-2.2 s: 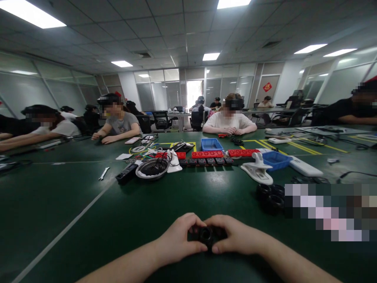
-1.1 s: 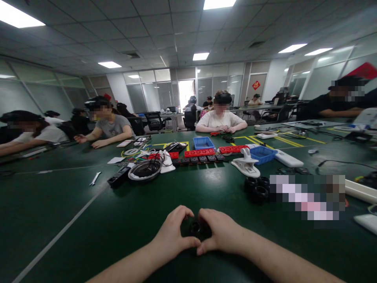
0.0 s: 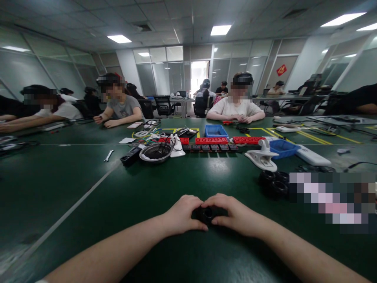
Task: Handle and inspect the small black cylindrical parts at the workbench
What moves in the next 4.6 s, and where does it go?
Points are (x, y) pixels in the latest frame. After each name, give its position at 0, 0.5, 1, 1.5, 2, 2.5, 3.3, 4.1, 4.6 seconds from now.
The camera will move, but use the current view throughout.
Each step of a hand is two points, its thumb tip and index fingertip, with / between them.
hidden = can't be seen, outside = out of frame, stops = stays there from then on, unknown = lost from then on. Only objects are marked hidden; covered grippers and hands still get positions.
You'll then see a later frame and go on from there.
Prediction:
left hand: (209, 232)/(206, 212) (210, 231)/(204, 212) (206, 226)/(204, 211) (204, 229)/(209, 212) (211, 232)/(200, 213) (207, 234)/(208, 212) (204, 228)/(199, 218) (212, 236)/(200, 217) (207, 233)/(206, 215)
right hand: (213, 224)/(202, 209) (212, 224)/(202, 209) (200, 222)/(208, 207) (211, 224)/(198, 208) (204, 224)/(210, 210) (211, 226)/(201, 209) (209, 226)/(206, 211) (207, 229)/(209, 212) (212, 227)/(202, 210)

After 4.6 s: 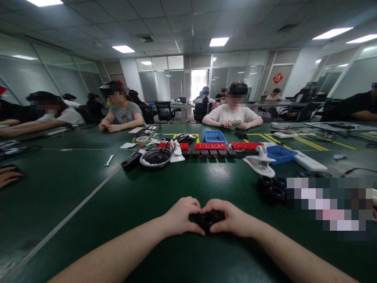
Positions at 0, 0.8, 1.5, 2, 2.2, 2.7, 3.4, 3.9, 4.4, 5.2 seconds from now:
black threaded cylindrical insert: (208, 219) (205, 219) (207, 217) (207, 218) (205, 218) (207, 219) (206, 218) (204, 213) (205, 215) (206, 218)
left hand: (205, 239)/(205, 221) (208, 240)/(203, 218) (204, 235)/(203, 213) (209, 237)/(203, 217) (207, 238)/(206, 215) (205, 247)/(208, 204) (206, 233)/(208, 217) (207, 227)/(202, 211) (206, 227)/(210, 211) (207, 232)/(207, 214)
right hand: (210, 233)/(200, 215) (206, 231)/(202, 217) (213, 230)/(199, 213) (205, 232)/(197, 215) (209, 231)/(198, 212) (215, 222)/(205, 202) (211, 237)/(208, 222) (200, 229)/(209, 218) (211, 231)/(208, 221) (210, 235)/(205, 224)

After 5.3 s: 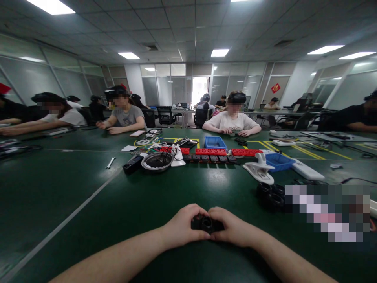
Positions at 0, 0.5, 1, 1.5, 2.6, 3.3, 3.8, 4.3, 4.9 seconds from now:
right hand: (211, 240)/(207, 230) (211, 243)/(212, 228) (206, 243)/(204, 221) (212, 239)/(210, 228) (213, 239)/(204, 226) (203, 235)/(209, 225) (211, 238)/(207, 227) (205, 234)/(210, 223) (210, 238)/(205, 226)

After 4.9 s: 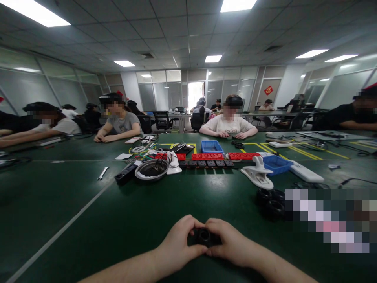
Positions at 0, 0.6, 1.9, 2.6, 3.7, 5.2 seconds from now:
black threaded cylindrical insert: (203, 235) (204, 237) (202, 233) (205, 237) (213, 223) (213, 218)
black rounded ring housing: (203, 238) (204, 240) (201, 237) (204, 240) (199, 237) (269, 266)
left hand: (203, 250)/(205, 232) (204, 253)/(205, 235) (204, 250)/(202, 232) (203, 252)/(209, 234) (203, 249)/(201, 235) (209, 280)/(203, 225)
right hand: (208, 256)/(202, 241) (205, 259)/(209, 242) (200, 254)/(204, 237) (212, 258)/(204, 243) (210, 233)/(205, 215) (259, 267)/(260, 255)

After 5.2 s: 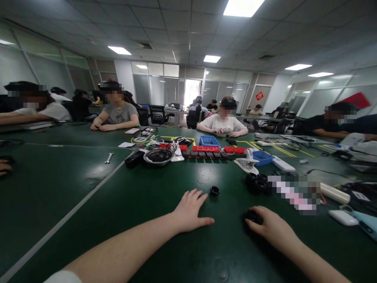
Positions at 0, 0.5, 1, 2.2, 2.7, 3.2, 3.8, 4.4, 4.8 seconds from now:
black threaded cylindrical insert: (214, 191) (214, 191) (214, 191) (282, 190) (283, 196) (274, 193) hidden hidden hidden
black rounded ring housing: (254, 218) (278, 198) (270, 195) stops
right hand: (247, 218)/(247, 213) (270, 198)/(275, 198) (247, 197)/(243, 185) (278, 186)/(282, 184) (273, 197)/(275, 188) (271, 197)/(270, 189) (296, 187)/(280, 191) (259, 164)/(261, 160) (249, 176)/(252, 172)

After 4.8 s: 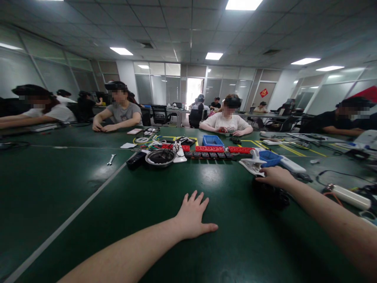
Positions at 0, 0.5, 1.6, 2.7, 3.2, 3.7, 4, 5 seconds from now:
black rounded ring housing: (260, 182) (225, 189) (228, 210) stops
left hand: (220, 228)/(211, 198) (218, 215)/(210, 195) (215, 199)/(215, 192) (210, 194)/(213, 188) (213, 197)/(207, 179) (216, 203)/(210, 180) (229, 229)/(223, 197) (226, 224)/(219, 196)
right hand: (256, 179)/(260, 175) (227, 192)/(224, 185) (223, 193)/(219, 194) (227, 190)/(220, 191) (228, 191)/(227, 176) (228, 194)/(227, 176) (230, 202)/(221, 183) (227, 199)/(221, 187)

